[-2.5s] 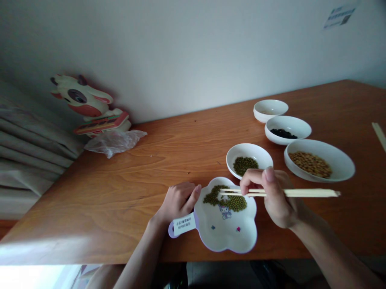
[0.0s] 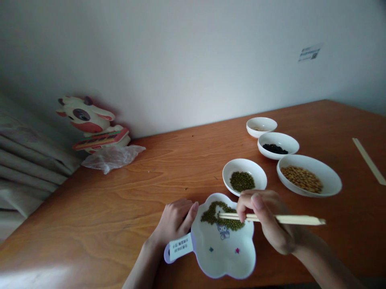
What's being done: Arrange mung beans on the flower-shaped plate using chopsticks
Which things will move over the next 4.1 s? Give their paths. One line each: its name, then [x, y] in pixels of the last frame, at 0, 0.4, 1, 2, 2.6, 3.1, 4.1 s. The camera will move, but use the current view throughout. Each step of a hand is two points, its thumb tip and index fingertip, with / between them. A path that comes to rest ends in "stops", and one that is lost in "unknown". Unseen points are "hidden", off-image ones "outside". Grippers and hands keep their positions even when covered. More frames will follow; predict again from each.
pair of light wooden chopsticks: [272, 218] [274, 217] [275, 217] [297, 212] [282, 220] [275, 217] [275, 220]
right hand: [252, 200]/[248, 226] [257, 198]/[249, 224] [255, 200]/[249, 224] [309, 191]/[269, 217] [264, 200]/[253, 228] [258, 198]/[247, 226] [257, 203]/[248, 225]

